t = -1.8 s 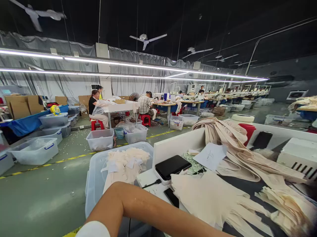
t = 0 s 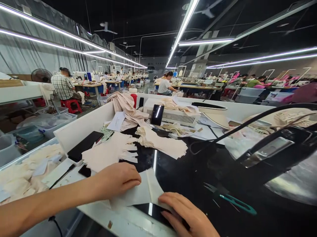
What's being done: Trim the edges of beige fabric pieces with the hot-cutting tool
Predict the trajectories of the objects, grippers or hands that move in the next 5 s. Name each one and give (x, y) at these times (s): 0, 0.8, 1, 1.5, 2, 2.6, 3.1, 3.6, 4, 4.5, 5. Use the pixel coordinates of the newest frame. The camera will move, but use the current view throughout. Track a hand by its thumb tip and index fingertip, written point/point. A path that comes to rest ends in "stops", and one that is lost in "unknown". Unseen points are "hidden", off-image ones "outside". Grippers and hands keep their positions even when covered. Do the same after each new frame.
black hot-cutting tool: (272, 155) (252, 154) (238, 153) (225, 155) (232, 158) (223, 158) (223, 157) (225, 158) (226, 158) (231, 157) (223, 157)
beige fabric piece: (142, 191) (147, 201) (155, 209) (152, 207) stops
left hand: (138, 182)/(139, 187) (165, 217)/(170, 224) (169, 197)/(169, 199) (166, 196)/(167, 194) (165, 196)/(168, 191) (166, 196)/(169, 192) (166, 203)/(171, 210) (171, 205)/(175, 204) stops
right hand: (163, 209)/(156, 202) (219, 155)/(234, 149) (206, 149)/(224, 151) (200, 152)/(211, 154) (208, 151)/(218, 147) (201, 154)/(212, 147) (200, 154)/(209, 148) (201, 153)/(207, 147) (201, 154)/(208, 146) (206, 152)/(213, 147) (197, 153)/(208, 147)

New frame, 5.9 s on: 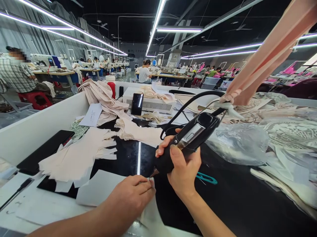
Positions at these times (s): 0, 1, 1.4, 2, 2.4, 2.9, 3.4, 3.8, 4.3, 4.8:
black hot-cutting tool: (188, 141) (193, 139) (220, 155) (229, 160) (227, 160) (223, 158) (233, 165) (229, 165) (237, 166) (211, 153)
beige fabric piece: (133, 199) (123, 188) (126, 181) (116, 182) stops
left hand: (148, 192)/(157, 189) (149, 187)/(153, 184) (137, 171)/(140, 163) (156, 195)/(160, 192) (158, 193)/(161, 195) (159, 195)/(161, 195) (155, 193)/(160, 195) (157, 197)/(159, 201) (154, 201)/(155, 203) (154, 202)/(156, 204)
right hand: (167, 142)/(174, 136) (171, 142)/(179, 138) (191, 153)/(197, 145) (197, 158)/(207, 147) (197, 160)/(204, 146) (195, 158)/(203, 146) (200, 164)/(206, 152) (196, 163)/(203, 151) (199, 164)/(207, 152) (180, 152)/(189, 145)

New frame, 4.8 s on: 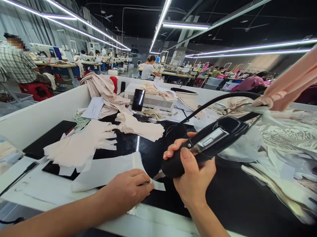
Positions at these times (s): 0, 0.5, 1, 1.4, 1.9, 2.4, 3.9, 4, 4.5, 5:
black hot-cutting tool: (206, 145) (215, 147) (218, 150) (211, 154) (224, 157) (220, 146) (196, 149) (195, 147) (193, 150) (204, 150)
beige fabric piece: (116, 170) (117, 170) (116, 170) (116, 170) (116, 170) (133, 172) (131, 186) (131, 186) (130, 186) (129, 190)
left hand: (150, 189)/(152, 191) (150, 188)/(153, 191) (151, 191)/(152, 191) (150, 190)/(152, 191) (149, 190)/(151, 191) (133, 176)/(137, 181) (144, 186)/(156, 172) (144, 187)/(157, 171) (144, 190)/(157, 171) (132, 182)/(138, 182)
right hand: (177, 143)/(187, 138) (183, 144)/(192, 139) (188, 147)/(196, 143) (179, 152)/(188, 143) (189, 153)/(199, 145) (196, 141)/(207, 135) (174, 147)/(179, 141) (174, 147)/(177, 140) (169, 149)/(176, 141) (178, 149)/(184, 145)

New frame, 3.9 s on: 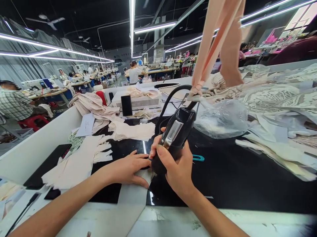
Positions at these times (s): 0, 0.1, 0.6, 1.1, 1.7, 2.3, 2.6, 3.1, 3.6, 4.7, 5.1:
black hot-cutting tool: (173, 138) (173, 137) (171, 140) (179, 137) (186, 138) (214, 146) (197, 126) (178, 123) (183, 126) (180, 133) (182, 133)
left hand: (147, 189)/(156, 171) (148, 190)/(156, 170) (148, 193)/(157, 170) (135, 188)/(140, 186) (135, 166)/(145, 166) (137, 172)/(145, 171) (139, 173)/(145, 172) (138, 175)/(146, 171) (138, 175)/(145, 174) (137, 180)/(146, 178) (136, 180)/(146, 178)
right hand: (154, 142)/(159, 135) (154, 142)/(158, 135) (150, 145)/(156, 136) (155, 143)/(162, 138) (157, 145)/(164, 133) (169, 151)/(175, 139) (155, 131)/(165, 123) (145, 127)/(155, 125) (148, 130)/(157, 123) (151, 137)/(160, 129) (153, 137)/(162, 129)

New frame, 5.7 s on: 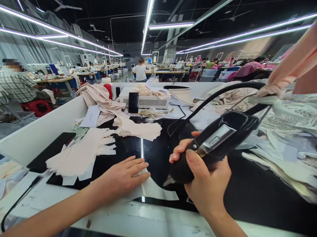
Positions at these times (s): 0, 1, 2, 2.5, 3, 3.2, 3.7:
black hot-cutting tool: (214, 145) (208, 148) (188, 140) (199, 130) (218, 114) stops
beige fabric piece: (136, 188) (128, 180) (132, 180) (144, 181) (141, 151) (141, 127) (141, 130)
left hand: (138, 177)/(149, 176) (146, 192)/(156, 195) (149, 193)/(157, 192) (151, 172)/(148, 171) (139, 123)/(142, 120) (133, 112)/(135, 110) (134, 122)/(131, 121)
right hand: (185, 145)/(193, 136) (180, 151)/(189, 141) (167, 140)/(175, 134) unknown

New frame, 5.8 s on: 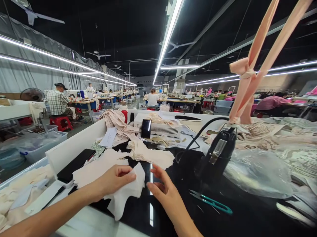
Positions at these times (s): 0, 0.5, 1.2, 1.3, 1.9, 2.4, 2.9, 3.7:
black hot-cutting tool: (218, 155) (218, 155) (218, 155) (218, 155) (218, 155) (218, 155) (206, 156) (200, 179)
beige fabric piece: (128, 190) (129, 196) (137, 183) (145, 187) (148, 194) (146, 197) (140, 198) (139, 197)
left hand: (141, 174)/(133, 183) (140, 178)/(129, 186) (133, 174)/(135, 176) (137, 186)/(139, 186) (153, 228)/(153, 209) (147, 225)/(151, 215) (154, 229)/(155, 224) (160, 227)/(156, 232)
right hand: (148, 180)/(150, 167) (130, 208)/(131, 210) (134, 190)/(138, 198) (143, 183)/(140, 186) (173, 178)/(158, 170) (175, 198)/(160, 190) (190, 165)/(207, 148) (180, 184)/(190, 171)

